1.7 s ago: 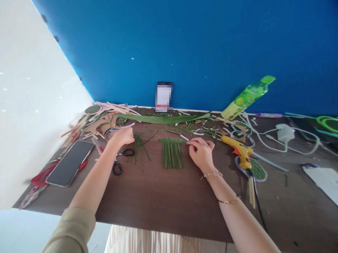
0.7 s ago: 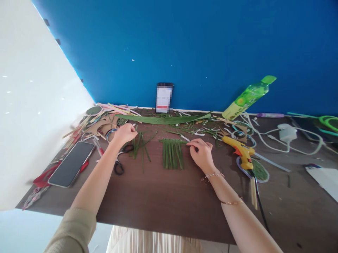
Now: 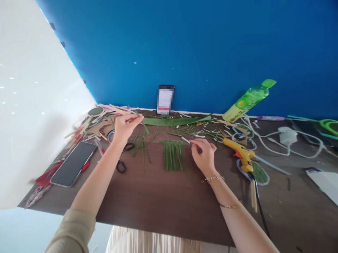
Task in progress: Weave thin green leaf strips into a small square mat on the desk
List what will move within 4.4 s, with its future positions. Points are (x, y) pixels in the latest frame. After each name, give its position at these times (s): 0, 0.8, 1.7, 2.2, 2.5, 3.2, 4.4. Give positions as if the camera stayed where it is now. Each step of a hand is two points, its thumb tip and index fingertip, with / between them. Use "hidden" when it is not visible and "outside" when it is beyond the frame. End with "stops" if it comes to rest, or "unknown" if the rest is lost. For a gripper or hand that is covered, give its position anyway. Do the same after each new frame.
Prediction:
thin green leaf strip: (145, 127) (185, 144) (188, 146) (184, 146) (184, 147) stops
left hand: (144, 117)/(141, 116) (179, 156)/(179, 152) (181, 170)/(182, 160) stops
right hand: (194, 144)/(189, 143) (198, 146)/(193, 145) (202, 148)/(193, 146) (199, 147)/(190, 147) (198, 147)/(190, 147) (195, 146)/(191, 148) (195, 149)/(189, 150)

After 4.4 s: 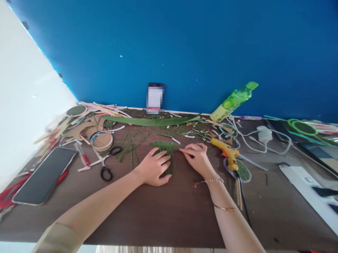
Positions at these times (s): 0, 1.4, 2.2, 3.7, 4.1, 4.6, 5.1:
left hand: (171, 175)/(171, 164) (171, 171)/(172, 167) (172, 174)/(172, 165) (170, 172)/(170, 158) (170, 171)/(170, 156) (169, 174)/(168, 159) (170, 172)/(168, 164)

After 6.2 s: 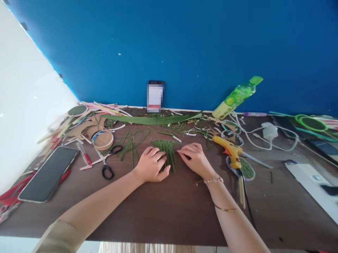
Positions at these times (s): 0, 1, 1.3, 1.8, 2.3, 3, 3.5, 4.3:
left hand: (169, 166)/(168, 160) (164, 169)/(164, 161) (165, 172)/(164, 160) (164, 170)/(162, 168) (161, 163)/(160, 164) (163, 166)/(164, 158) (164, 166)/(163, 159) (161, 174)/(161, 162)

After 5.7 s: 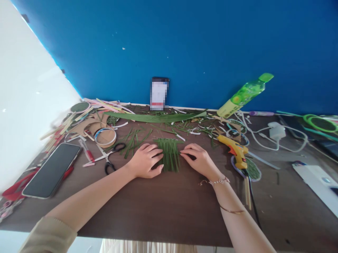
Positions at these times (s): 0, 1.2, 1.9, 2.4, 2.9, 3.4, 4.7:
left hand: (162, 165)/(163, 157) (163, 165)/(163, 157) (163, 165)/(162, 154) (158, 172)/(156, 161) (161, 166)/(157, 163) (162, 168)/(156, 166) (158, 153)/(155, 152)

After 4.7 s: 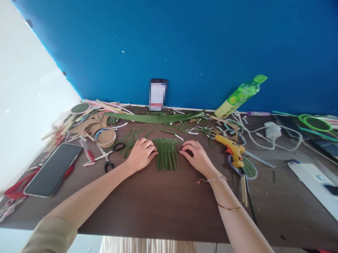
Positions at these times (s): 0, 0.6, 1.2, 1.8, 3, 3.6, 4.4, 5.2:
thin green leaf strip: (167, 152) (167, 151) (167, 150) (167, 151) (167, 151) (167, 148) (167, 144) (167, 144)
left hand: (157, 152)/(154, 152) (155, 152)/(153, 153) (153, 151)/(153, 153) (155, 151)/(153, 149) (154, 151)/(157, 151) (153, 148)/(153, 150) (153, 142)/(153, 145) (153, 143)/(153, 146)
right hand: (182, 150)/(183, 152) (182, 151)/(179, 153) (183, 152)/(177, 153) (183, 152)/(176, 153) (183, 152)/(176, 153) (182, 150)/(174, 151) (182, 148)/(174, 148) (183, 147)/(173, 146)

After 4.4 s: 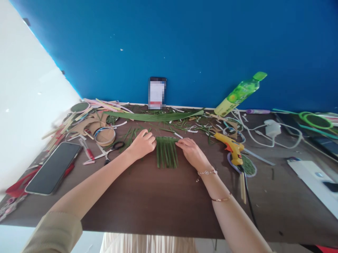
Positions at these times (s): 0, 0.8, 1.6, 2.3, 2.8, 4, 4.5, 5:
thin green leaf strip: hidden hidden hidden (126, 146) (126, 146) (125, 134) (124, 127) (120, 124)
left hand: (153, 141)/(152, 143) (153, 142)/(153, 144) (144, 142)/(153, 140) (129, 135)/(133, 133) (128, 139)/(127, 138) (119, 139)/(119, 140) (116, 131)/(117, 132) (117, 123)/(115, 119)

